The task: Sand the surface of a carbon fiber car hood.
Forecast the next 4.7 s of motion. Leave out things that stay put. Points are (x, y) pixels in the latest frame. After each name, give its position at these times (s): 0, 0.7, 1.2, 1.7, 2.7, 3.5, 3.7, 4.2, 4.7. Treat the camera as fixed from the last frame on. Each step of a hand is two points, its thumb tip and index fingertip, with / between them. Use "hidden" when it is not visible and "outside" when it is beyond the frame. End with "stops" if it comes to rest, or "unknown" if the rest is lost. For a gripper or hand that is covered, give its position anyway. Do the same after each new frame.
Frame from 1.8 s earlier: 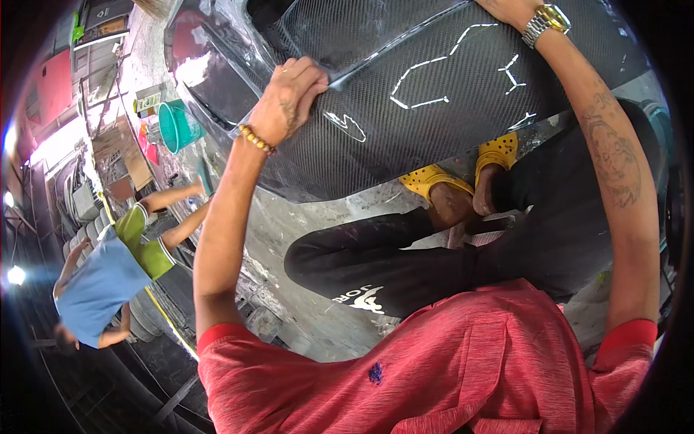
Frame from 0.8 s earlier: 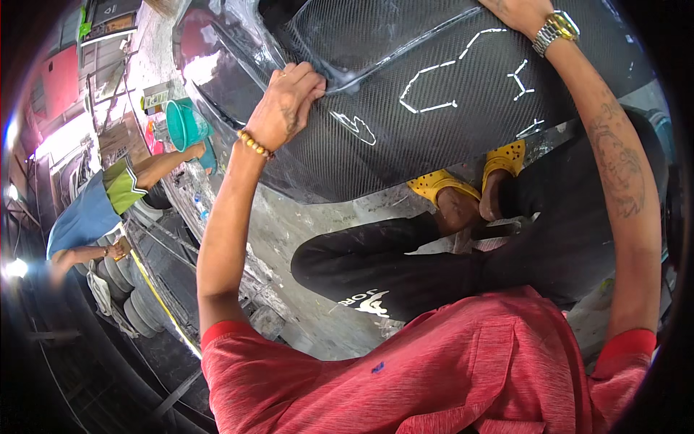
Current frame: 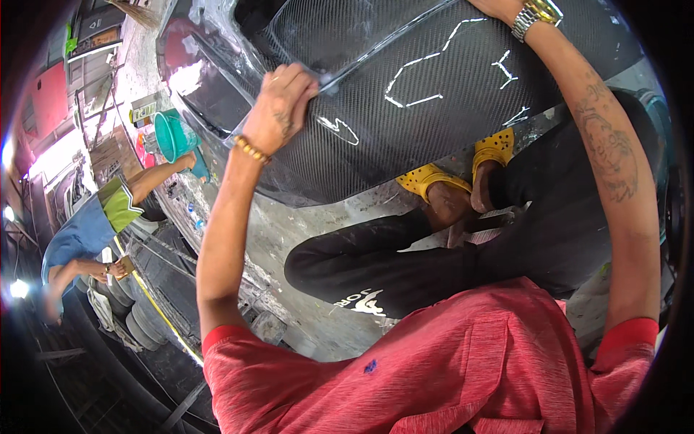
small dark folded sandpaper piece: (320, 80) (320, 80) (332, 81) (311, 83) hidden (356, 119) (334, 59) (308, 70) (307, 82)
left hand: (316, 87)/(318, 83) (307, 92)/(310, 88) (318, 82)/(321, 79) (305, 90)/(307, 87) (301, 177)/(297, 176) (311, 129)/(308, 123) (235, 116)/(231, 117) (226, 91)/(225, 96) (227, 88)/(229, 92)

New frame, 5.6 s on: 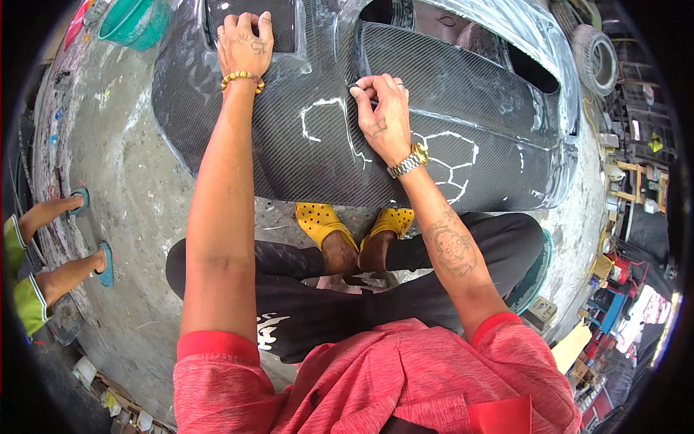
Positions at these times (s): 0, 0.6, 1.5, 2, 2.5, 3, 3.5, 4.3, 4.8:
right hand: (354, 91)/(360, 89) (353, 87)/(357, 86) (352, 80)/(355, 79) (354, 84)/(361, 79) (351, 78)/(360, 79) (355, 82)/(364, 82) (355, 83)/(363, 85) (345, 69)/(353, 70) (358, 92)/(367, 93)

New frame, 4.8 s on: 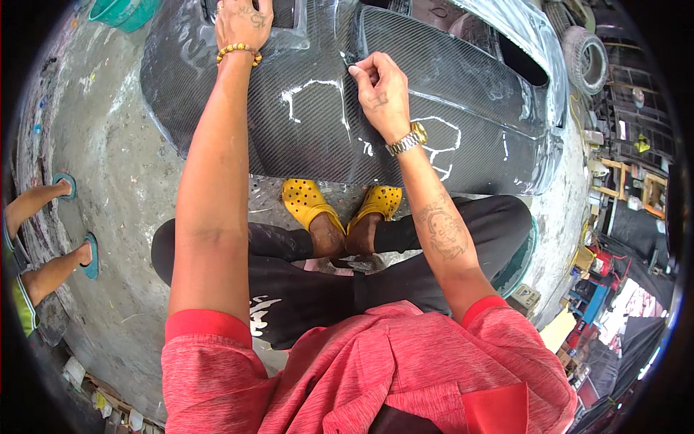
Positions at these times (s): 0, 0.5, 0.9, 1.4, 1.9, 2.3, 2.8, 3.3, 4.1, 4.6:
small dark folded sandpaper piece: (352, 65) (348, 58) (347, 54) (352, 61) (350, 65) (347, 63) (342, 46) (385, 103) (298, 128) (313, 48)
left hand: outside outside outside outside outside outside outside (370, 104)/(362, 79) (305, 123)/(301, 115) (314, 53)/(303, 52)
right hand: (354, 71)/(362, 73) (351, 64)/(358, 65) (349, 62)/(356, 64) (355, 64)/(363, 62) (353, 71)/(356, 67) (350, 67)/(355, 67) (344, 47)/(349, 49) (386, 95)/(390, 99) (333, 40)/(365, 30) (450, 72)/(466, 59)

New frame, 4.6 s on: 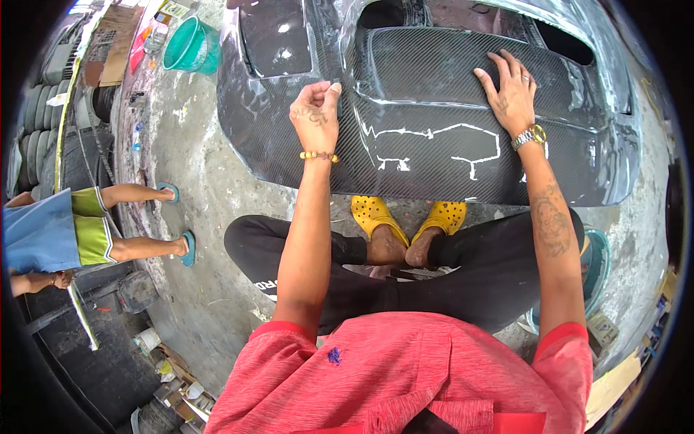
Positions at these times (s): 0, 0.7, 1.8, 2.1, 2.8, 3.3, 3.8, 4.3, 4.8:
left hand: (335, 87)/(329, 87) (334, 89)/(326, 86) (336, 74)/(334, 80) (338, 77)/(336, 82) (341, 82)/(335, 89) (329, 83)/(323, 90) (339, 87)/(332, 93) (321, 82)/(315, 89) (336, 78)/(326, 84)

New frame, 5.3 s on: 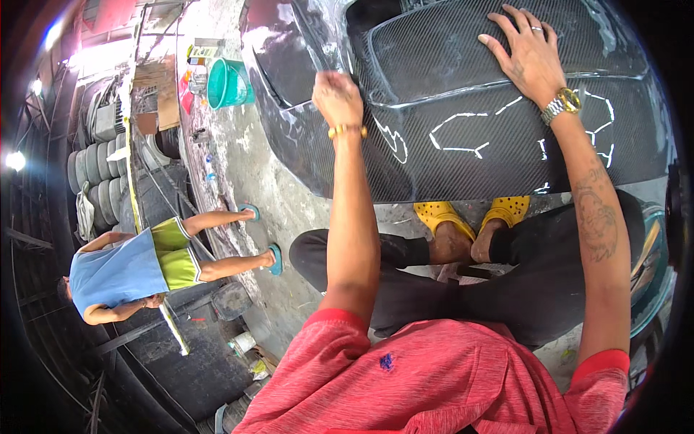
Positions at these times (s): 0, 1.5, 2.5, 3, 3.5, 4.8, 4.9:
left hand: (345, 77)/(342, 82) (341, 29)/(338, 29) outside outside outside (362, 169)/(367, 162) (372, 162)/(378, 154)
right hand: (487, 38)/(495, 12) (500, 44)/(504, 19) unknown

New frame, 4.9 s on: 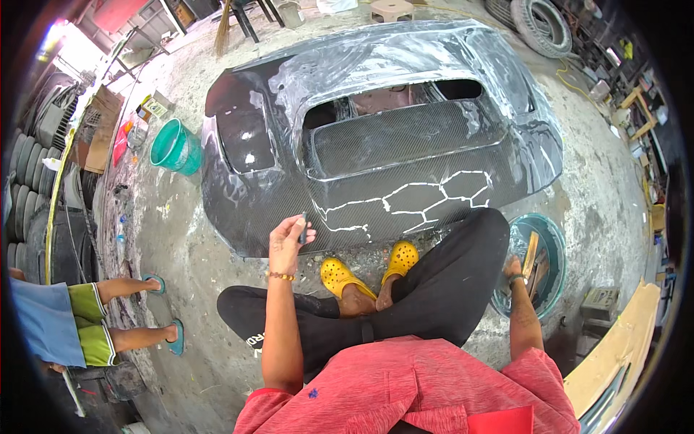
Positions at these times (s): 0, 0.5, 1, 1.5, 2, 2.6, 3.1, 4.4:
small dark folded sandpaper piece: (304, 230) (372, 167) (373, 157) (366, 155) (357, 172) hidden hidden hidden
left hand: (301, 220)/(305, 217) (373, 159)/(375, 157) (372, 151)/(369, 148) (361, 160)/(360, 157) (352, 174)/(352, 171) (287, 150)/(283, 151) (290, 136)/(289, 140) (330, 91)/(330, 90)
right hand: (506, 254)/(506, 257) (534, 183)/(519, 178) (380, 143)/(379, 143) (372, 145)/(369, 144) (361, 167)/(359, 163) (408, 135)/(416, 123) stops

